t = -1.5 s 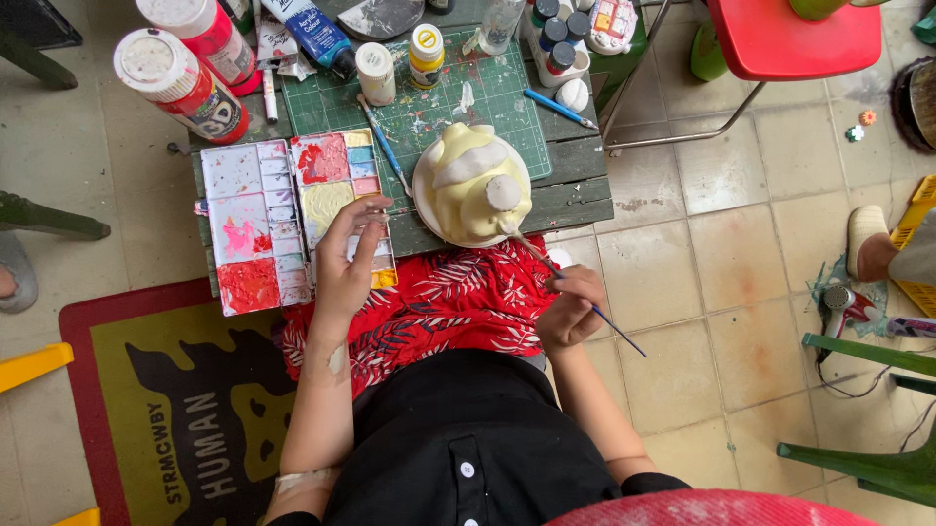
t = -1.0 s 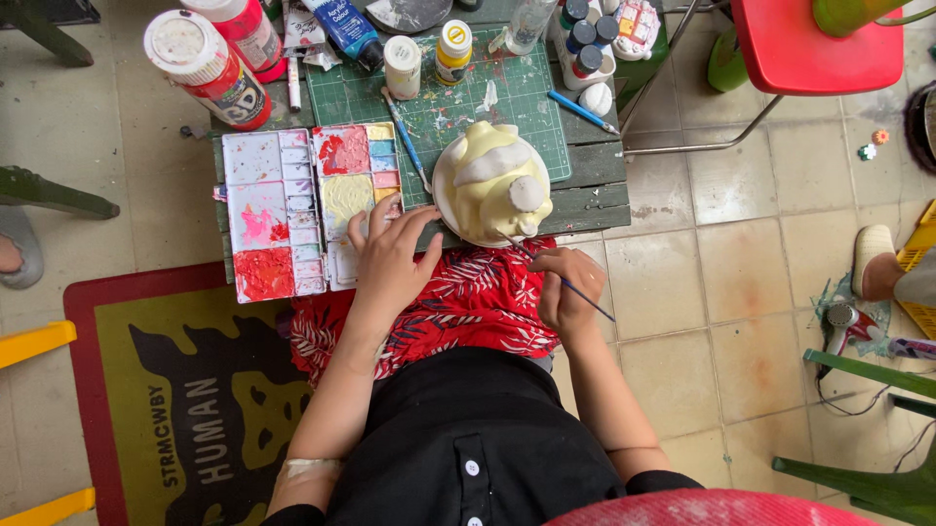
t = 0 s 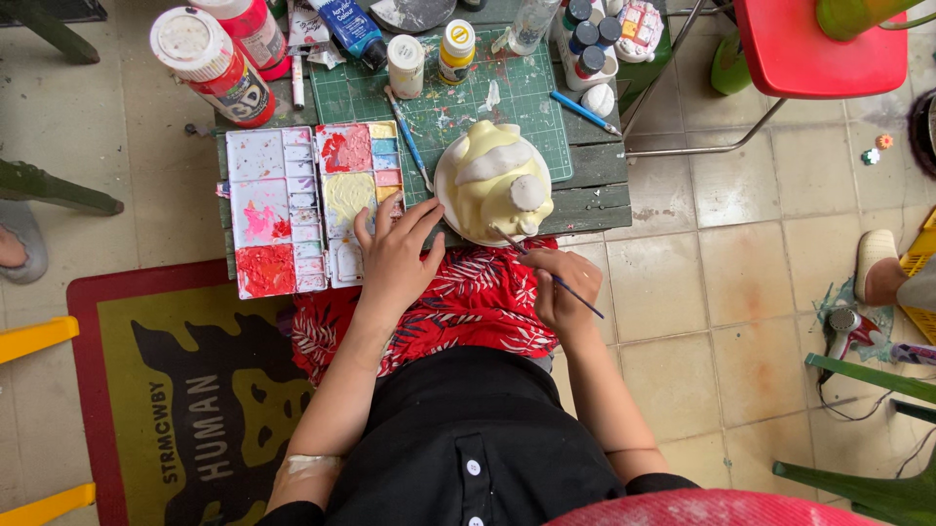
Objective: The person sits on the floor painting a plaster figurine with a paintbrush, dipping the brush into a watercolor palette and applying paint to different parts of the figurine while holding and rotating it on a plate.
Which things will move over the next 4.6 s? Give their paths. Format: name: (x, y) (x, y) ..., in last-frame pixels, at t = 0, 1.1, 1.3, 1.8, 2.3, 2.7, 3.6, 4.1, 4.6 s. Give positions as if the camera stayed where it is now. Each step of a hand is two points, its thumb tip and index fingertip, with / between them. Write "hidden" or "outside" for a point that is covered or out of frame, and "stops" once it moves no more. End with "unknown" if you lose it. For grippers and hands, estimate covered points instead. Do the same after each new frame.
thin purple-handled paintbrush: (550, 273) (590, 245) (590, 242) (601, 244) (612, 241) (591, 252) (617, 243) (574, 259) (593, 259)
left hand: (441, 236)/(440, 211) (436, 238)/(437, 212) (435, 238)/(437, 212) (435, 238)/(436, 212) (434, 238)/(435, 213) (435, 238)/(436, 213) (454, 240)/(432, 215) (451, 236)/(432, 208) (420, 198)/(423, 176)
right hand: (547, 264)/(537, 265) (579, 239)/(564, 239) (582, 234)/(566, 235) (592, 238)/(576, 237) (600, 234)/(582, 234) (581, 245)/(565, 245) (612, 239)/(596, 236) (574, 252)/(563, 246) (581, 249)/(571, 241)

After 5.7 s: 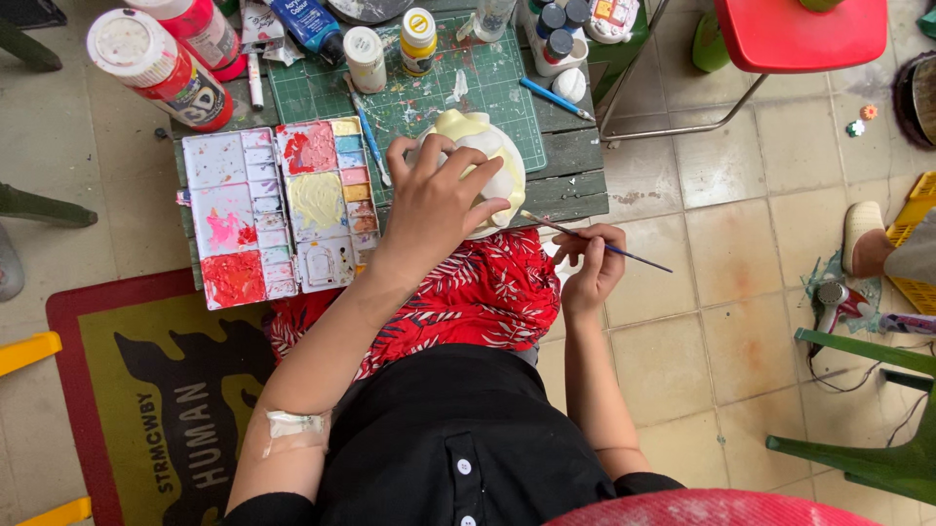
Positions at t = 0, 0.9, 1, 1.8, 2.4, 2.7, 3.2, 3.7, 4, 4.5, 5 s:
thin purple-handled paintbrush: (597, 241) (583, 213) (570, 210) (597, 214) (569, 230) (609, 218) (574, 234) (540, 230) (548, 244) (546, 264) (556, 242)
left hand: (505, 208)/(496, 166) (501, 208)/(493, 167) (498, 207)/(491, 168) (503, 213)/(495, 166) (505, 211)/(494, 166) (503, 209)/(497, 166) (470, 226)/(485, 181) (449, 207)/(458, 177) stops
right hand: (601, 239)/(588, 236) (588, 207)/(575, 209) (568, 207)/(556, 207) (598, 211)/(585, 211) (565, 223)/(555, 220) (609, 211)/(597, 207) (578, 229)/(569, 229) (540, 227)/(532, 225) (540, 233)/(539, 226) (533, 250)/(530, 243) (553, 238)/(545, 234)

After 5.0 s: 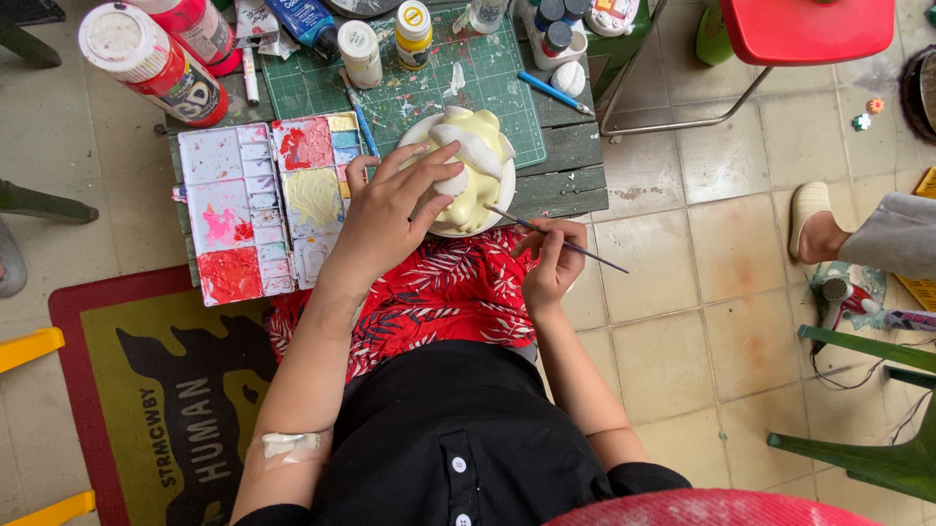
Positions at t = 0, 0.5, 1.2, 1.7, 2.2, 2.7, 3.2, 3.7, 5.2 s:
thin purple-handled paintbrush: (554, 238) (550, 238) (548, 228) (495, 256) (446, 245) (423, 288) (408, 296) (409, 290) hidden
left hand: (450, 201)/(456, 172) (450, 202)/(455, 173) (450, 202)/(457, 173) (316, 223)/(308, 200) (294, 255)/(286, 245) (343, 330)/(335, 324) (364, 316)/(356, 304) (364, 318)/(344, 305) (285, 256)/(278, 250)
right hand: (552, 234)/(544, 230) (549, 234)/(540, 230) (566, 221)/(550, 221) (485, 250)/(489, 244) (450, 247)/(446, 242) (425, 286)/(420, 284) (408, 296)/(402, 297) (409, 286)/(407, 292) outside

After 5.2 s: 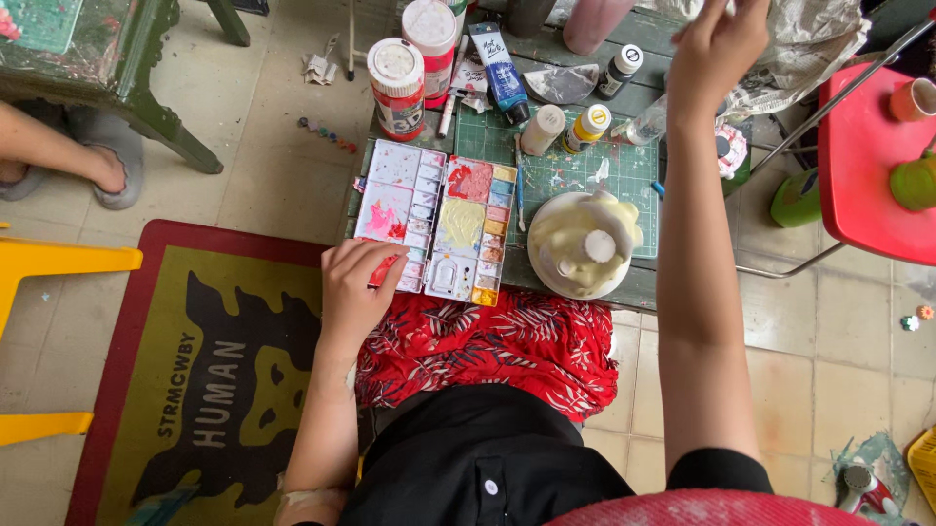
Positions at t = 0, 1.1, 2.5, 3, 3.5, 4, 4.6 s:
thin purple-handled paintbrush: hidden (483, 266) (646, 277) (631, 288) (612, 287) (631, 304) (605, 321)
left hand: (403, 257)/(401, 250) (415, 265)/(413, 258) (557, 281)/(573, 243) stops
right hand: outside (483, 274)/(478, 268) (681, 281)/(664, 280) (668, 279)/(651, 281) (656, 284)/(640, 286) (661, 302)/(646, 301) (616, 324)/(610, 320)

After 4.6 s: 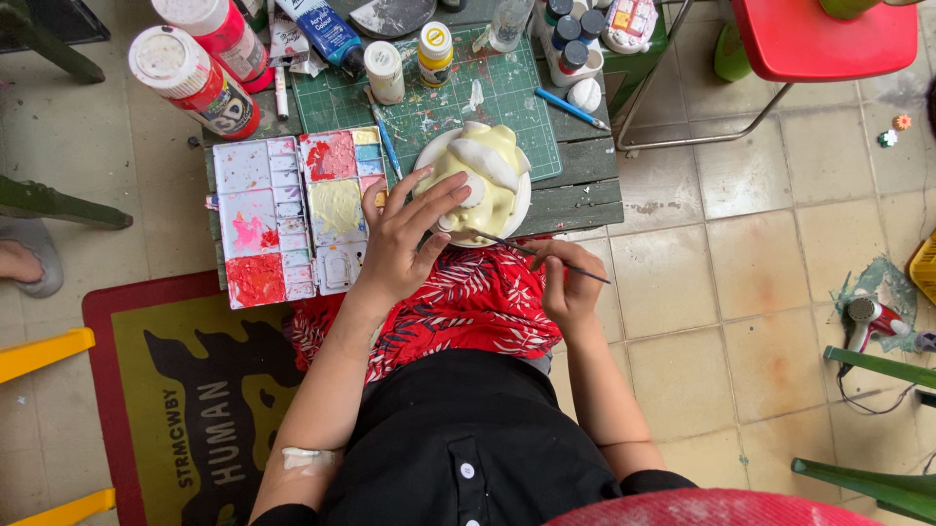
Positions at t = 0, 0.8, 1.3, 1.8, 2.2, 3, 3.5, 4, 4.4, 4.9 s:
thin purple-handled paintbrush: (540, 256) (534, 264) (553, 244) (574, 235) (537, 279) (552, 247) stops
right hand: (551, 255)/(544, 253) (538, 257)/(534, 260) (577, 243)/(564, 241) (601, 234)/(589, 232) (547, 282)/(538, 277) (564, 255)/(555, 247) (575, 258)/(560, 250) (569, 244)/(553, 244) stops

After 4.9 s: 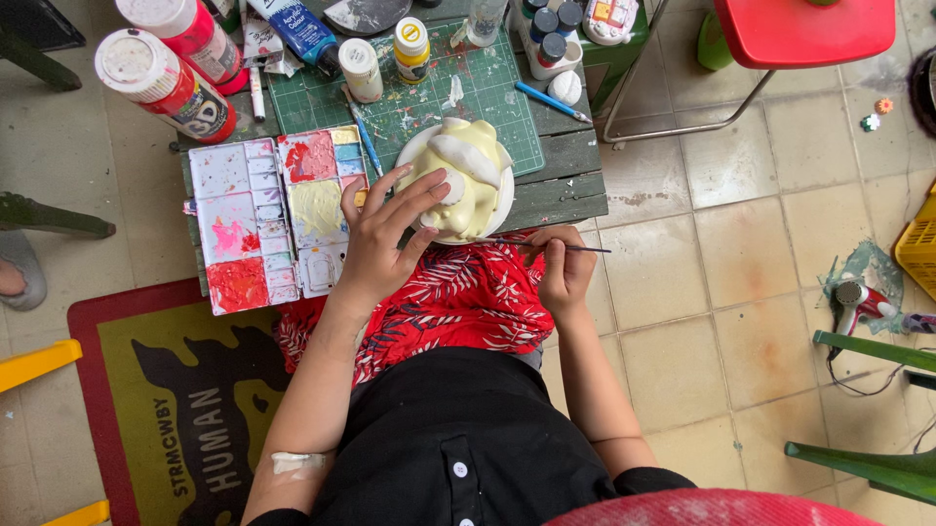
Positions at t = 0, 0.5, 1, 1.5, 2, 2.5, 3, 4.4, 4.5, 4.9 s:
thin purple-handled paintbrush: (540, 244) (539, 242) (514, 281) (510, 271) (546, 261) (576, 218) (385, 225) (469, 273) (517, 281) (559, 235)
left hand: (441, 226)/(446, 191) (442, 226)/(448, 190) (442, 227)/(448, 190) (444, 226)/(449, 191) (444, 225)/(449, 190) (288, 231)/(279, 211) (263, 262)/(254, 268) (311, 243)/(299, 240) (328, 240)/(317, 237) (452, 220)/(447, 185)
right hand: (554, 237)/(539, 238) (556, 237)/(541, 238) (516, 280)/(511, 279) (522, 276)/(514, 277) (544, 257)/(539, 254) (591, 219)/(600, 218) (383, 229)/(384, 228) (478, 281)/(481, 275) (526, 280)/(532, 275) (572, 231)/(563, 232)

